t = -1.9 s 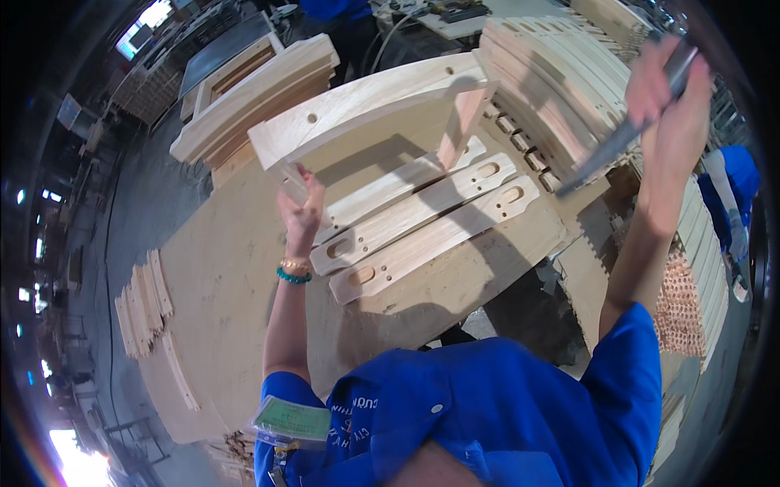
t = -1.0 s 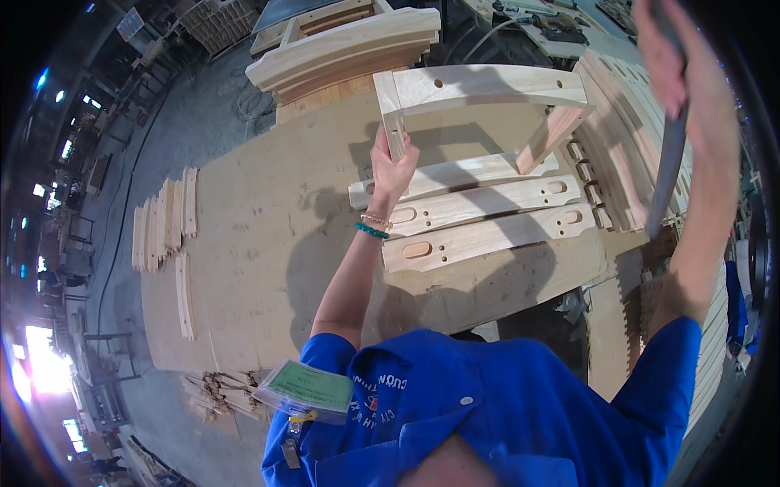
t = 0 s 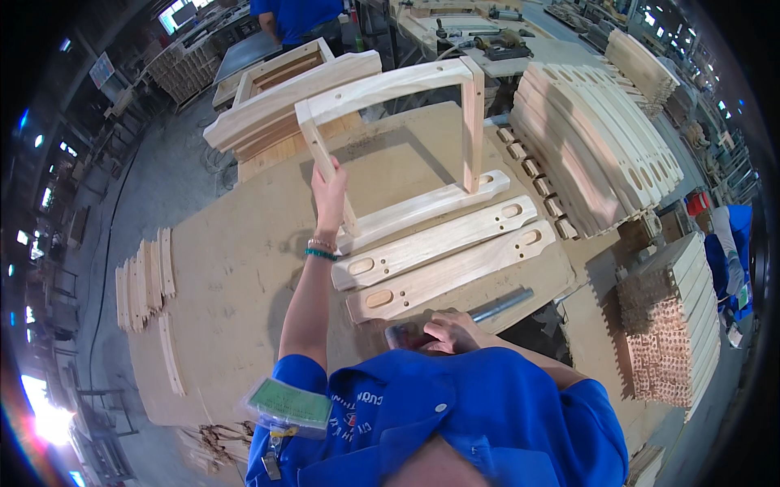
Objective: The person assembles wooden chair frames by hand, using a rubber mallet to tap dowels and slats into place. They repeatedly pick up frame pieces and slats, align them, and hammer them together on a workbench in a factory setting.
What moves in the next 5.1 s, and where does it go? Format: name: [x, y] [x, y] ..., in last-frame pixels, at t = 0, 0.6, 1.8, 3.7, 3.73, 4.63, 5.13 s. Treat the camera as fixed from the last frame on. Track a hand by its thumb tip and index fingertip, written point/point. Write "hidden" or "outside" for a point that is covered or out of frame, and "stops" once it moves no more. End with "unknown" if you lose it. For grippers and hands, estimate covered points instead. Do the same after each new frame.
red-headed rubber mallet: [445, 326] [549, 153] [381, 299] [488, 301] [492, 298] [481, 274] [481, 274]
assembled wooden chair frame: [400, 152] [405, 182] [269, 74] [290, 76] stops
long slotted wooden rail: [436, 241] [436, 241] [436, 241] [389, 157] [389, 156] stops
long slotted wooden rail: [453, 270] [453, 270] [453, 270] [401, 175] stops
left hand: [344, 170]/[338, 166] [351, 202]/[346, 199] [168, 211]/[147, 207] [387, 199]/[380, 161] [391, 198]/[385, 160] [671, 263]/[667, 245] [676, 277]/[675, 252]
right hand: [428, 347]/[434, 332] [555, 138]/[545, 154] [302, 94]/[291, 78] [439, 305]/[445, 297] [439, 299]/[446, 290] [686, 321]/[673, 315] [683, 320]/[675, 316]

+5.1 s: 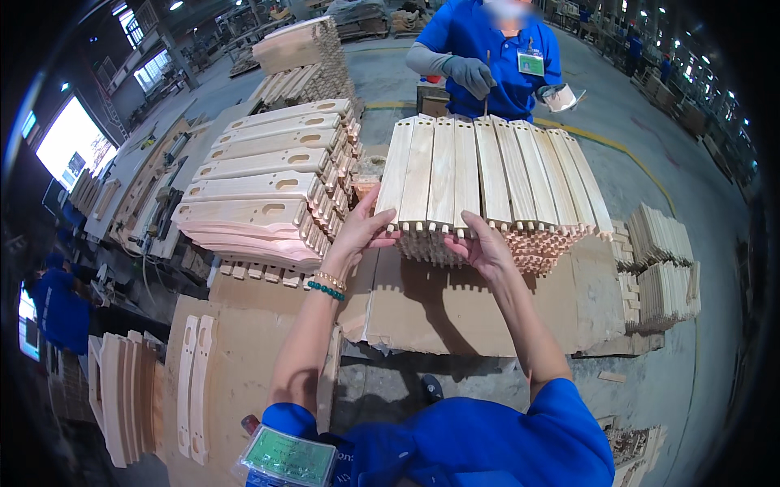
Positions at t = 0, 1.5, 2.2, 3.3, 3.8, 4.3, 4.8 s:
bunch of four wooden slats: [429, 170] outside outside hidden hidden outside outside
bunch of four wooden slats: [518, 170] [518, 170] hidden [519, 175] [517, 189] [512, 205] [305, 455]
left hand: [396, 211]/[381, 186] outside outside [491, 223]/[468, 196] [491, 236]/[466, 208] [497, 247]/[459, 201] outside
right hand: [465, 212]/[458, 217] outside outside [563, 210]/[547, 226] [556, 240]/[537, 250] [541, 276]/[544, 238] [365, 472]/[359, 455]

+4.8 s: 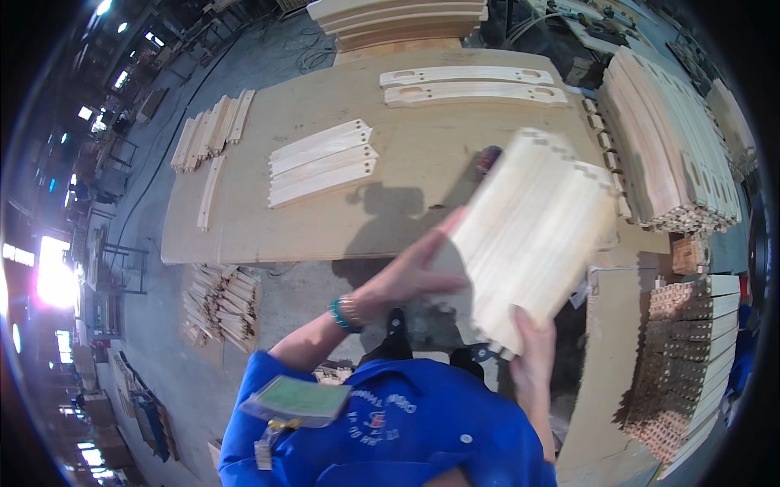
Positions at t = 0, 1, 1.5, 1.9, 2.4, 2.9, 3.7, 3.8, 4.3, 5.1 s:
red-headed rubber mallet: [490, 161] [490, 161] [490, 161] [490, 161] [490, 161] [490, 161] [450, 189] [436, 186] [418, 178] [430, 146]
bunch of four wooden slats: [530, 237] [326, 216] [334, 209] [323, 208] stops
small bunch of wooden slats: [691, 442] [691, 442] [691, 442] [695, 434] [706, 433] [564, 165] [549, 150] stops
curved doweled wooden slat: [210, 192] [210, 192] [210, 192] [210, 192] [210, 192] [210, 192] [203, 187] [198, 190] [230, 110] [309, 83]
left hand: [463, 286]/[462, 210] [332, 253]/[336, 207] [329, 237]/[335, 203] [463, 278]/[488, 249] [424, 279]/[435, 251] [366, 257]/[366, 225] [218, 193]/[205, 190] [204, 198]/[193, 196] [246, 111]/[254, 103] [321, 88]/[322, 86]
right hand: [519, 312]/[523, 296] [281, 276]/[286, 288] [603, 400]/[607, 396] [699, 439]/[693, 430] unknown

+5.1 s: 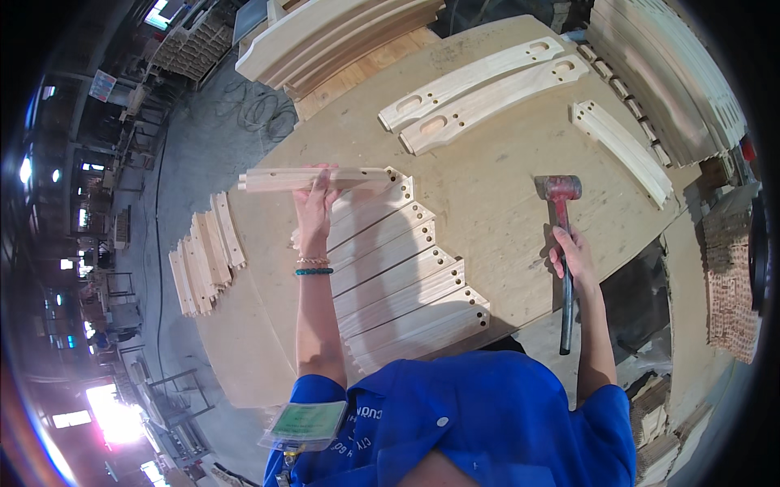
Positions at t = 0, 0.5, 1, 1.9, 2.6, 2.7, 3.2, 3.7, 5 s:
red-headed rubber mallet: [564, 243] [567, 244] outside [390, 170] [409, 142] [382, 148] [553, 212] [606, 265] [410, 148]
curved doweled wooden slat: [317, 179] [337, 168] [340, 154] [336, 159] [351, 145] [340, 150] [302, 201] [331, 192] [257, 215]
wooden slat with end holes: [353, 198] [353, 198] [353, 198] [353, 206] [348, 190] [326, 193] [251, 184] [249, 193] [208, 275]
wooden slat with end holes: [363, 215] [363, 215] [363, 215] [363, 215] [363, 215] [363, 215] [363, 215] [363, 215] [391, 164]
left hand: [325, 171]/[321, 163] [366, 161]/[351, 157] [387, 154]/[353, 142] [365, 200]/[356, 182] [364, 197]/[359, 169] [345, 192]/[333, 168] [259, 196]/[254, 187] [257, 214]/[253, 201] [293, 180]/[286, 162]
right hand: [556, 226]/[555, 236] [556, 231]/[556, 228] outside [360, 160]/[361, 149] [364, 149]/[391, 117] [341, 139]/[360, 110] [539, 190]/[541, 161] [605, 243]/[604, 217] outside/[323, 122]

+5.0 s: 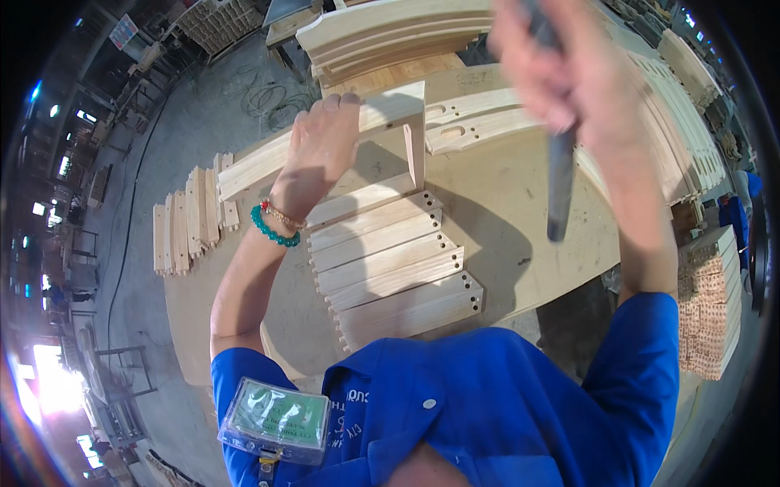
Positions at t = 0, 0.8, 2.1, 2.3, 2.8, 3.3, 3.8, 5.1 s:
red-headed rubber mallet: [555, 73] [582, 205] [523, 271] [514, 291] [494, 247] [526, 233] [564, 263] [486, 168]
curved doweled wooden slat: [323, 140] [277, 96] [302, 123] stops
wooden slat with end holes: [227, 201] [230, 167] [265, 187] stops
wooden slat with end holes: [416, 152] [352, 147] [355, 138] stops
curved doweled wooden slat: hidden hidden [266, 181] [337, 197] [402, 249] [365, 172] [363, 179] [453, 163]
left hand: [348, 130]/[349, 112] [242, 131]/[241, 136] [236, 187]/[267, 153] [307, 173]/[358, 169] [407, 241]/[442, 230] [391, 176]/[381, 161] [385, 174]/[378, 165] [428, 215]/[426, 196]
right hand: outside/[527, 51] [598, 180]/[579, 210] [530, 256]/[516, 277] [500, 290]/[503, 289] [488, 210]/[486, 217] [516, 226]/[515, 224] [557, 252]/[555, 247] [462, 154]/[469, 137]

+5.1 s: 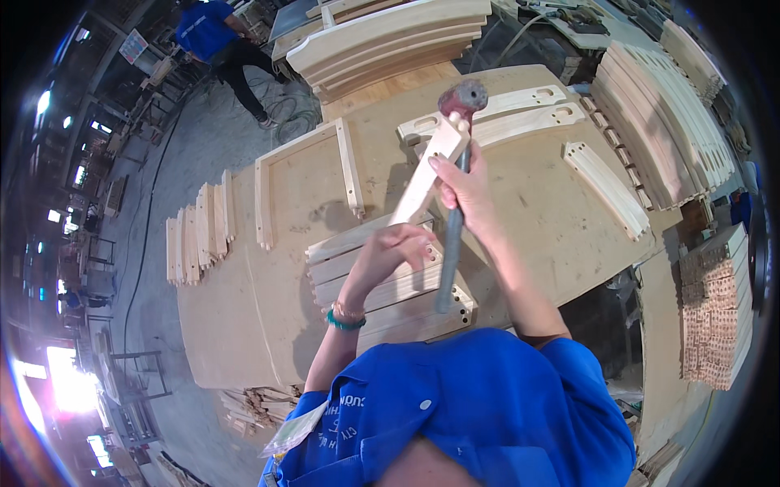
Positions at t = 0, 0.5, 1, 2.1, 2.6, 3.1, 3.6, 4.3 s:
red-headed rubber mallet: [459, 177] [526, 187] [549, 216] [551, 223] [552, 229] [550, 230] [529, 231] [508, 174]
curved doweled wooden slat: [429, 173] [347, 176] [357, 190] [356, 191] [349, 202] [365, 191] [372, 175] [418, 165]
left hand: [408, 225]/[409, 206] [377, 176]/[360, 165] [389, 185]/[366, 175] [375, 202]/[367, 176] [361, 214]/[349, 186] [389, 206]/[386, 181] [402, 189]/[392, 174] [418, 197]/[406, 197]
right hand: [431, 165]/[443, 146] [505, 181]/[510, 167] [534, 208]/[535, 194] [539, 218]/[538, 204] [539, 225]/[537, 212] [539, 226]/[536, 211] [520, 234]/[520, 220] [426, 175]/[426, 150]

